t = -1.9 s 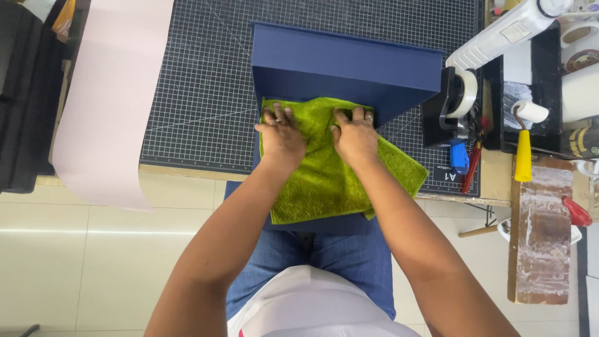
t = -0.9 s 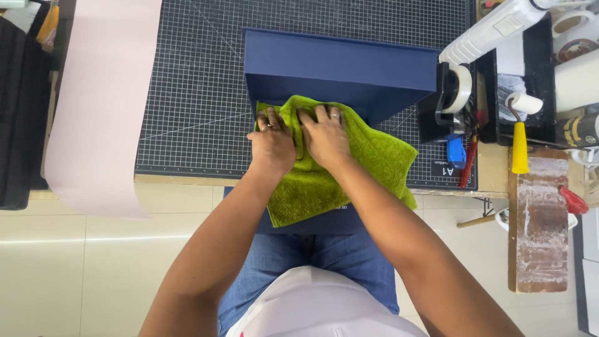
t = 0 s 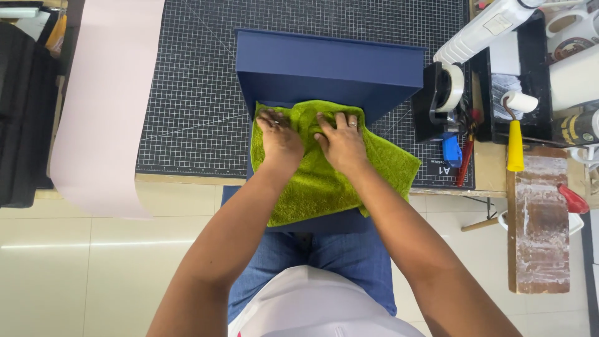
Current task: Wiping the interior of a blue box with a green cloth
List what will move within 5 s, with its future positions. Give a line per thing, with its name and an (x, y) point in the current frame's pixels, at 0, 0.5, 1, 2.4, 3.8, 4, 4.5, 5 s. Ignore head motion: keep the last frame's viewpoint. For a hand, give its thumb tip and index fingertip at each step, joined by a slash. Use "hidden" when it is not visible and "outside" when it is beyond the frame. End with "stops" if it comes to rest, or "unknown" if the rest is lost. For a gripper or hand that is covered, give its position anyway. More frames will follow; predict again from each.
left hand: (289, 134)/(279, 117) (314, 136)/(305, 119) (294, 136)/(277, 110) (296, 141)/(278, 110) (292, 146)/(276, 120) (292, 145)/(276, 120) (287, 146)/(275, 121) (287, 145)/(276, 120)
right hand: (317, 137)/(318, 117) (326, 140)/(323, 126) (319, 135)/(318, 118) (318, 130)/(316, 114) (318, 130)/(316, 114) (319, 131)/(316, 113) (304, 147)/(294, 126) (325, 141)/(326, 122)

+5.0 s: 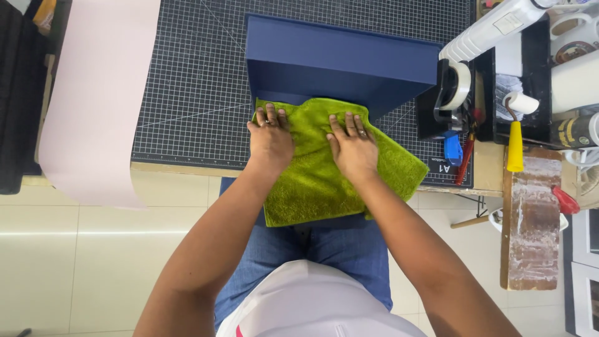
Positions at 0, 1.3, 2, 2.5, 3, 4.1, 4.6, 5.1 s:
left hand: (291, 138)/(280, 111) (316, 148)/(309, 117) (291, 139)/(286, 115) (285, 124)/(284, 117) (284, 121)/(282, 115) (276, 139)/(278, 114) (277, 134)/(278, 113) (280, 143)/(277, 113)
right hand: (329, 136)/(331, 116) (343, 136)/(337, 117) (334, 134)/(337, 118) (333, 137)/(342, 130) (336, 138)/(343, 133) (329, 135)/(345, 126) stops

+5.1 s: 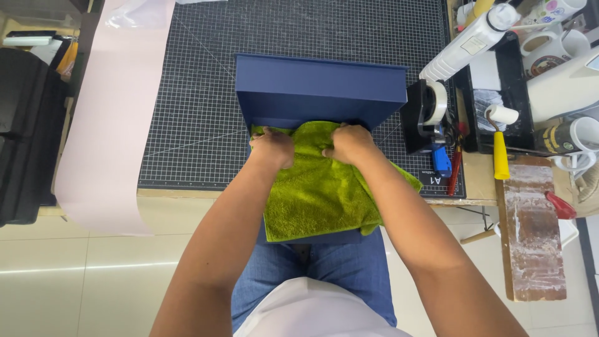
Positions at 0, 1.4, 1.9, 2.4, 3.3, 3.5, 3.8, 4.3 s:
left hand: (275, 162)/(272, 135) (278, 177)/(279, 139) (283, 179)/(281, 138) (289, 178)/(282, 157) (288, 179)/(279, 147) (290, 178)/(282, 149) stops

